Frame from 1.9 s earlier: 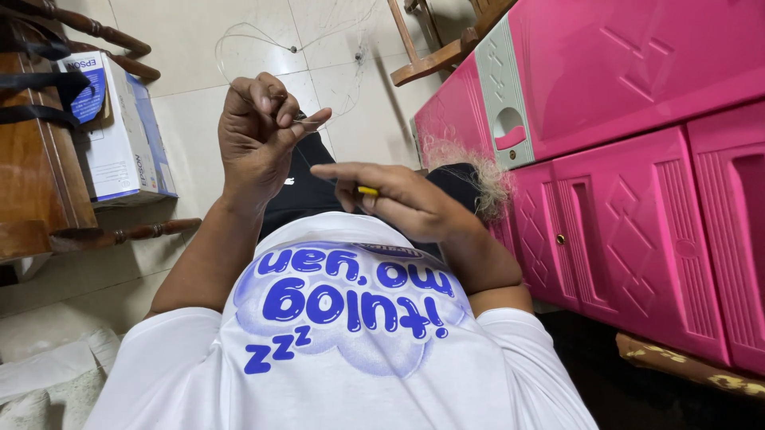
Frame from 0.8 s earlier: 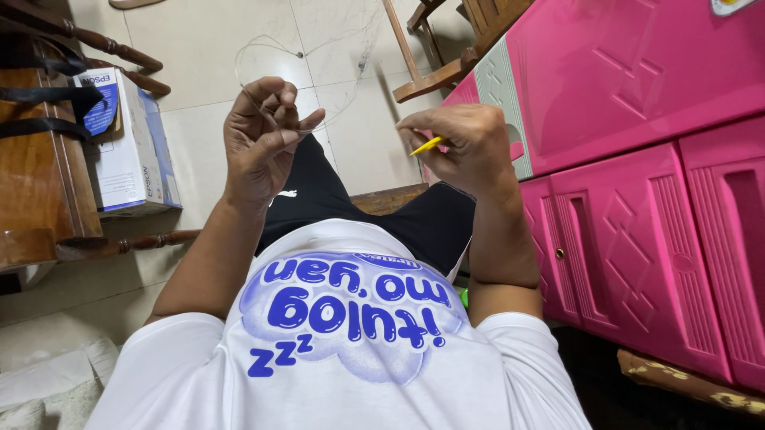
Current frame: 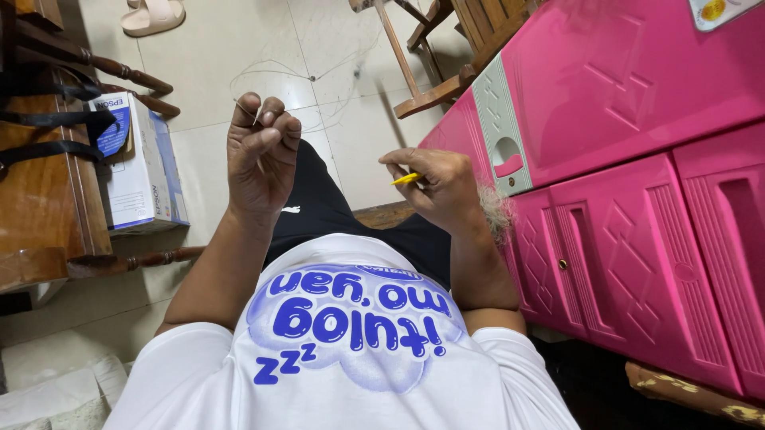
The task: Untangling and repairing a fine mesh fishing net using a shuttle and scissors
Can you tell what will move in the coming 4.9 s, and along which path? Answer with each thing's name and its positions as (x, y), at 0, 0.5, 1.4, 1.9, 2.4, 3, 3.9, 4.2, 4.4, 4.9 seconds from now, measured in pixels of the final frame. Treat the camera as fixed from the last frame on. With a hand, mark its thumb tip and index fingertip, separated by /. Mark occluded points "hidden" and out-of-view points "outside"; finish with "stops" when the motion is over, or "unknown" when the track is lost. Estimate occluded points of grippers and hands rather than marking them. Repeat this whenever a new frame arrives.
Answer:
yellow netting shuttle: (410, 178) (376, 212) (359, 159) (366, 154) (386, 208) (378, 231) (363, 236) (399, 176) (404, 145) (383, 151)
fine mesh fishing net: (313, 86) (328, 101) (336, 95) (349, 107) (344, 101) (350, 99) (339, 103) (329, 98) (332, 104) (339, 103)
left hand: (275, 130)/(255, 101) (328, 145)/(324, 142) (317, 141)/(318, 137) (334, 149)/(333, 145) (317, 137)/(315, 131) (311, 133)/(311, 118) (341, 175)/(312, 145) (331, 183)/(311, 149) (340, 189)/(320, 153) (320, 192)/(316, 158)
right hand: (390, 164)/(381, 165) (395, 234)/(332, 183) (360, 157)/(361, 153) (344, 171)/(344, 162) (391, 212)/(385, 209) (352, 221)/(345, 221) (324, 266)/(305, 214) (377, 172)/(362, 160) (370, 138)/(364, 129) (354, 153)/(366, 146)

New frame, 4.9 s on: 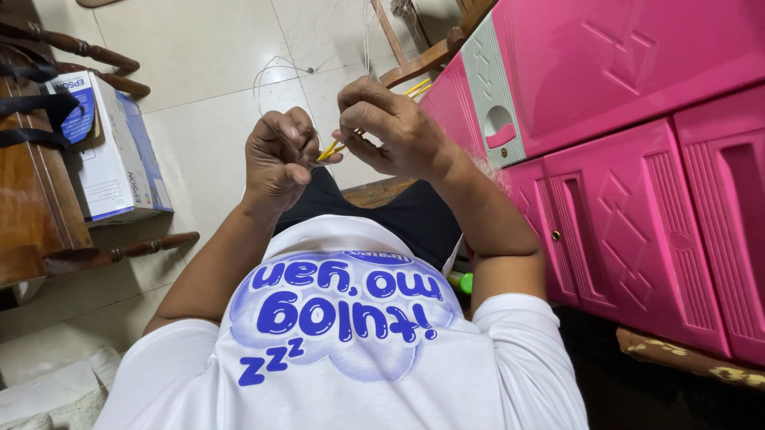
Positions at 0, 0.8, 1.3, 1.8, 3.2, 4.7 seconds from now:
yellow netting shuttle: (365, 129) (354, 155) (342, 155) (328, 158) (380, 271) (417, 152)
fine mesh fishing net: (313, 76) (329, 78) (320, 75) (321, 73) (317, 74) (324, 79)
left hand: (299, 177)/(293, 140) (276, 169)/(308, 138) (258, 169)/(298, 137) (249, 168)/(299, 137) (326, 153)/(322, 139) (322, 151)/(324, 149)
right hand: (333, 133)/(346, 125) (330, 159)/(314, 165) (350, 155)/(344, 145) (360, 156)/(348, 147) (365, 258)/(350, 249) (378, 148)/(369, 148)

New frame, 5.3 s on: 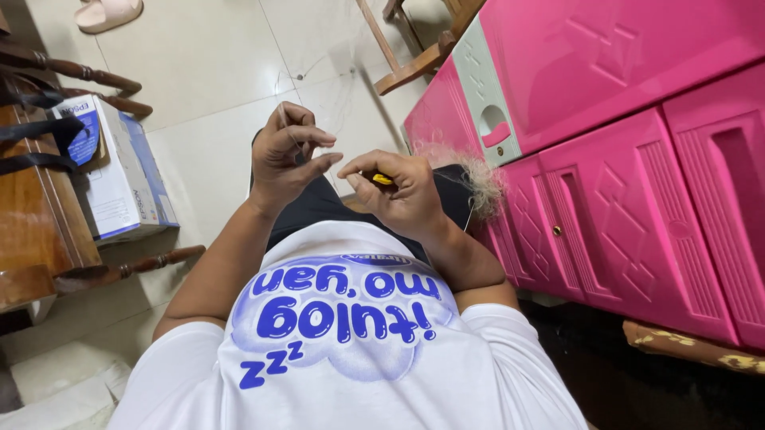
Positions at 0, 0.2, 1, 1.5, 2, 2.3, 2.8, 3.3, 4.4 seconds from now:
yellow netting shuttle: (382, 179) (374, 161) (390, 152) (404, 135) (372, 110) (351, 130) (340, 143) (365, 162) (368, 163)
fine mesh fishing net: (308, 84) (313, 79) (315, 79) (318, 68) (321, 72) (311, 61) (328, 71) (307, 64) outside
left hand: (339, 152)/(330, 139) (311, 132)/(310, 128) (326, 138)/(319, 133) (308, 123)/(308, 125) (303, 131)/(304, 131) (306, 136)/(305, 136) (311, 132)/(306, 135) (292, 112)/(290, 116) (323, 124)/(330, 90)
right hand: (351, 179)/(343, 176) (366, 202)/(351, 108) (359, 162)/(354, 158) (368, 146)/(361, 149) (333, 111)/(336, 114) (326, 138)/(332, 136) (313, 161)/(315, 153) (369, 169)/(367, 162) (359, 181)/(355, 143)

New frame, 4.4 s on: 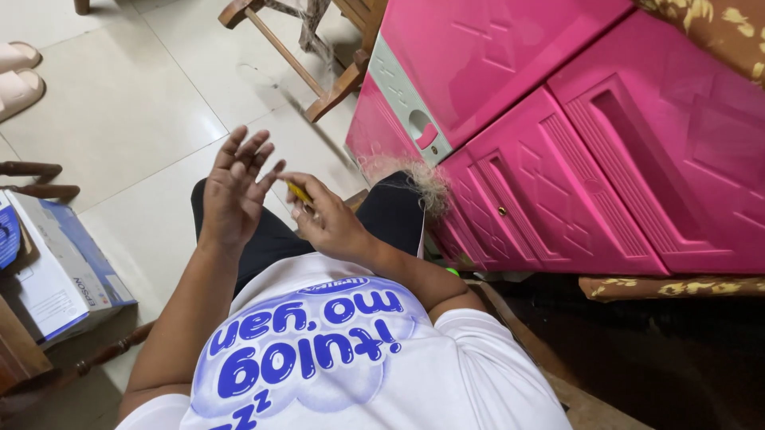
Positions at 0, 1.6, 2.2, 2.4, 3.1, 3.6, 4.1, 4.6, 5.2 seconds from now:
yellow netting shuttle: (299, 192) (240, 172) (189, 153) (183, 150) (187, 148) (136, 147) (102, 156) (149, 176) (167, 175)
black-handled scissors: hidden hidden hidden hidden hidden (302, 208) (298, 233) (297, 143) (302, 152)
fine mesh fishing net: (281, 81) (281, 81) (281, 81) (281, 81) (281, 81) (281, 81) (281, 81) (212, 28) (211, 39)
left hand: (243, 166)/(244, 131) (279, 165)/(277, 151) (214, 135)/(214, 115) (204, 130)/(197, 105) (198, 129)/(211, 127) (108, 118)/(117, 128) (65, 134)/(75, 149) (124, 149)/(127, 156) (142, 144)/(147, 155)
right hand: (295, 212)/(281, 177) (293, 158)/(285, 112) unknown

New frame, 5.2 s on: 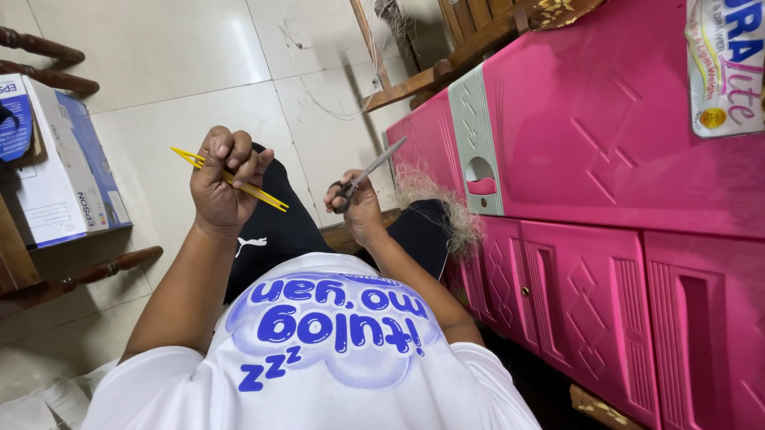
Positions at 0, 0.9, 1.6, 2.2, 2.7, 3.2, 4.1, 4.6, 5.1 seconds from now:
yellow netting shuttle: (233, 180) (236, 183) (238, 185) (240, 186) (244, 182) (281, 176) stops
black-handled scissors: (363, 176) (336, 183) (333, 175) (331, 173) (325, 180) (324, 197) (334, 195) (332, 194) (333, 204)
fine mesh fishing net: (335, 72) (344, 94) (340, 100) (338, 102) (340, 102) (332, 110) stops
left hand: (217, 142)/(219, 154) (220, 140)/(221, 151) (223, 142)/(223, 153) (226, 144)/(226, 155) (234, 140)/(236, 148) (271, 134)/(317, 129) (299, 140)/(309, 144) stops
right hand: (330, 200)/(342, 180) (336, 217)/(327, 193) (335, 212)/(323, 182) (332, 211)/(321, 182) (329, 219)/(320, 186) (331, 232)/(325, 198) (345, 238)/(327, 207) (344, 238)/(327, 207) (341, 243)/(328, 213)

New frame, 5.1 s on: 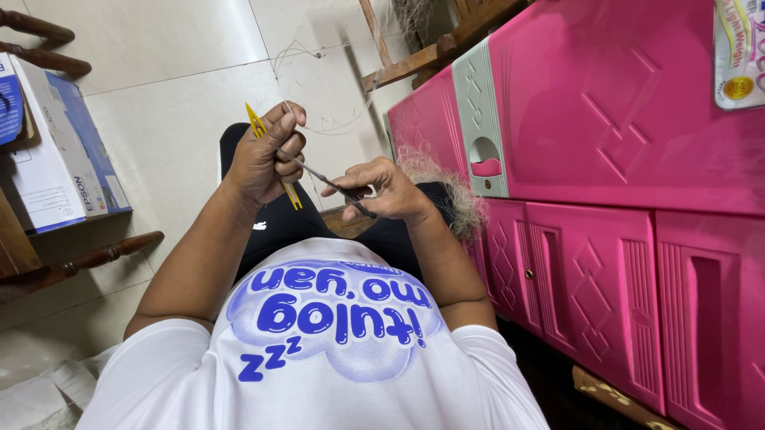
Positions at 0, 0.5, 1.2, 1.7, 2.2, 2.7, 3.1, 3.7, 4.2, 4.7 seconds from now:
yellow netting shuttle: (274, 158) (317, 160) (373, 149) (328, 135) (318, 131) (331, 135) (356, 202) (355, 227) stops
black-handled scissors: (331, 184) (480, 199) (389, 164) (393, 162) (346, 219) (359, 225) stops
fine mesh fishing net: (325, 79) (322, 62) (334, 67) (298, 57) (298, 75) (317, 70) (315, 50) (323, 57) (427, 67) (424, 123)
left hand: (289, 116)/(300, 120) (285, 111)/(294, 111) (320, 82)/(333, 83) (280, 70)/(293, 72) (278, 80)/(290, 84) (302, 88)/(312, 94) (267, 88)/(281, 86) (298, 108)/(302, 100) (313, 117)/(327, 100) (285, 74)/(272, 86)
right hand: (340, 225)/(326, 194) (455, 217)/(472, 213) (361, 173)/(378, 169) (403, 181)/(401, 173) (358, 211)/(357, 206) (343, 159)/(331, 152) (370, 190)/(370, 186) (344, 199)/(346, 183) (409, 188)/(393, 211) (548, 178)/(530, 188)

